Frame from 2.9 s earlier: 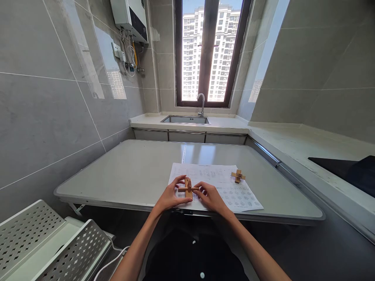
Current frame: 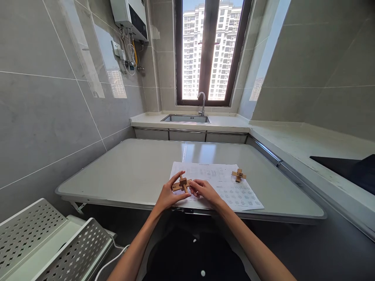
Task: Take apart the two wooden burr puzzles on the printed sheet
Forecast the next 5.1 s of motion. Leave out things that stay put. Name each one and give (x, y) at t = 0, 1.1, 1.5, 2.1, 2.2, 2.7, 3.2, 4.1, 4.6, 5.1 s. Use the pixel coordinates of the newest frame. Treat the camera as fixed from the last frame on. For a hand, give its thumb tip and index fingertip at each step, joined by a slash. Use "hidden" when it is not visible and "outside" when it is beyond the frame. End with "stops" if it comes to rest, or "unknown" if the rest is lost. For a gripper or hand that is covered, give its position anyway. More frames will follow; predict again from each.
brown wooden burr puzzle: (183, 184) (185, 177) (200, 176) (202, 182) (201, 182) (199, 184) (196, 191) (195, 194) (199, 194) hidden
brown notched wooden slat: hidden (183, 188) (181, 184) (181, 183) (181, 183) hidden hidden (182, 179) (182, 179) hidden
left hand: (190, 196)/(185, 172) (185, 186)/(184, 184) (183, 182)/(182, 179) (181, 181)/(181, 175) (181, 181)/(181, 176) (187, 187)/(189, 177) (192, 192)/(195, 184) (190, 193)/(194, 184) (191, 193)/(194, 186) (191, 193)/(192, 187)
right hand: (189, 181)/(191, 190) (190, 177)/(190, 183) (205, 176)/(202, 177) (206, 181)/(208, 190) (206, 181)/(209, 190) (204, 184)/(205, 191) (198, 197)/(195, 186) (200, 194)/(194, 184) (202, 189)/(199, 186) (209, 180)/(206, 181)

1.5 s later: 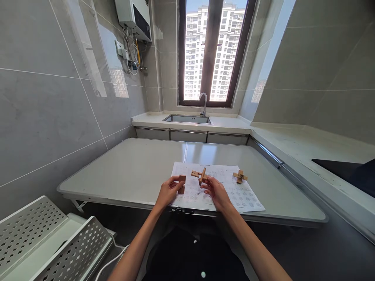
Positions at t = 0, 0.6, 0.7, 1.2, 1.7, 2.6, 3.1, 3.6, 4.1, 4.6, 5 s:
brown wooden burr puzzle: (202, 176) (203, 183) (203, 183) (201, 184) (197, 191) (196, 194) (200, 194) hidden hidden hidden hidden
brown slotted wooden slat: hidden hidden hidden hidden hidden hidden hidden (210, 185) (203, 189) (201, 191) (200, 194)
left hand: (184, 182)/(183, 180) (182, 181)/(182, 175) (182, 181)/(182, 177) (188, 187)/(190, 177) (193, 193)/(196, 185) (191, 194)/(196, 185) (192, 193)/(195, 186) (192, 194)/(193, 187) (192, 192)/(192, 186) (191, 192)/(191, 188) (192, 194)/(190, 180)
right hand: (207, 176)/(203, 178) (208, 182)/(210, 190) (208, 182)/(210, 191) (205, 185)/(206, 192) (200, 197)/(196, 186) (201, 194)/(195, 185) (204, 190)/(200, 187) (210, 181)/(207, 181) (201, 183)/(205, 185) (200, 184)/(201, 181) (201, 184)/(203, 184)

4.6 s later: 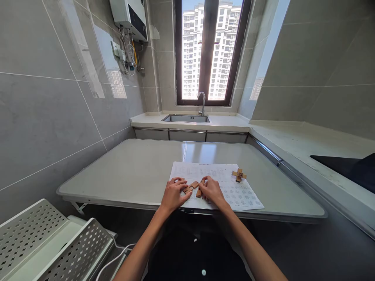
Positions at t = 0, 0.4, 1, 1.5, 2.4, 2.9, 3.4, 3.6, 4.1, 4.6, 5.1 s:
brown notched wooden slat: (191, 187) (191, 187) (187, 189) (189, 181) (180, 168) stops
brown slotted wooden slat: (200, 190) (200, 193) (192, 189) (193, 181) (185, 168) stops
left hand: (191, 192)/(191, 187) (192, 194)/(189, 180) (194, 196)/(193, 180) (193, 191)/(195, 181) (186, 177)/(187, 168) (196, 195)/(200, 190) (191, 187)/(193, 186) stops
right hand: (199, 184)/(201, 181) (201, 183)/(202, 183) (194, 183)/(194, 179) (211, 187)/(209, 187) (213, 185)/(210, 189) (213, 185)/(211, 188) (214, 185)/(211, 187) (214, 185)/(212, 187) (214, 184)/(212, 187) (239, 175)/(243, 173) (237, 177)/(240, 170)

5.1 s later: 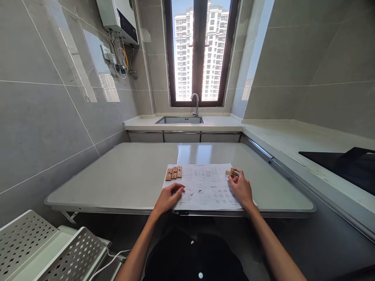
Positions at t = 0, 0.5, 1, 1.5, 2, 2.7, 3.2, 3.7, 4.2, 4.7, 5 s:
light wooden burr puzzle: (233, 173) (232, 173) (227, 174) (208, 181) (198, 186) (193, 190) (193, 191) (194, 191) (191, 192) (192, 188) (195, 182)
left hand: (184, 189)/(186, 189) (182, 187)/(184, 187) (181, 187)/(183, 188) (184, 189)/(186, 189) (201, 197)/(196, 180) (200, 202)/(194, 184) (201, 200)/(193, 187) (201, 200)/(192, 187) (201, 202)/(193, 189) (202, 200)/(193, 188) (200, 195)/(190, 184)
right hand: (230, 177)/(233, 170) (230, 177)/(232, 171) (229, 174)/(229, 173) (214, 178)/(212, 179) (203, 183)/(200, 184) (198, 194)/(194, 192) (197, 195)/(196, 191) (197, 195)/(197, 190) (198, 193)/(196, 189) (200, 189)/(198, 185) (202, 186)/(200, 183)

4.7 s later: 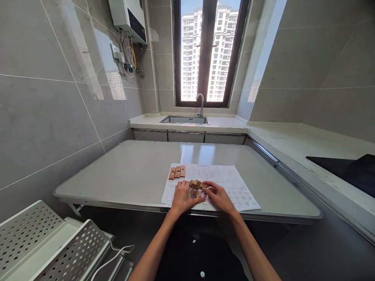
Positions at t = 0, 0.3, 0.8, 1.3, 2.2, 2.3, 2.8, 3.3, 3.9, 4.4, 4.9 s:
left hand: (205, 199)/(196, 187) (203, 194)/(194, 183) (198, 187)/(197, 188) (197, 188)/(195, 189) (196, 188)/(194, 189) (196, 188)/(195, 189) (196, 188)/(194, 189) (197, 188)/(194, 190) (197, 188)/(195, 190) (194, 186)/(191, 190) (195, 190)/(190, 194)
right hand: (203, 188)/(201, 184) (206, 185)/(204, 182) (205, 185)/(203, 183) (203, 187)/(201, 185) (203, 188)/(201, 188) (203, 188)/(201, 188) (204, 188)/(201, 188) (203, 188)/(202, 187) (202, 189)/(202, 188) (206, 185)/(207, 190) (205, 189)/(210, 193)

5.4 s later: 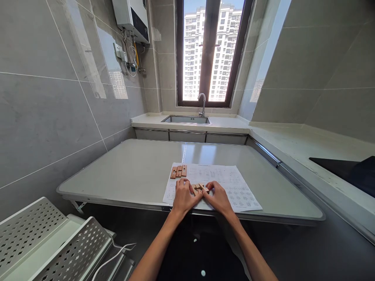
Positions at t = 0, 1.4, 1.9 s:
left hand: (199, 191)/(193, 193) (183, 184)/(176, 177) (183, 178)/(175, 172)

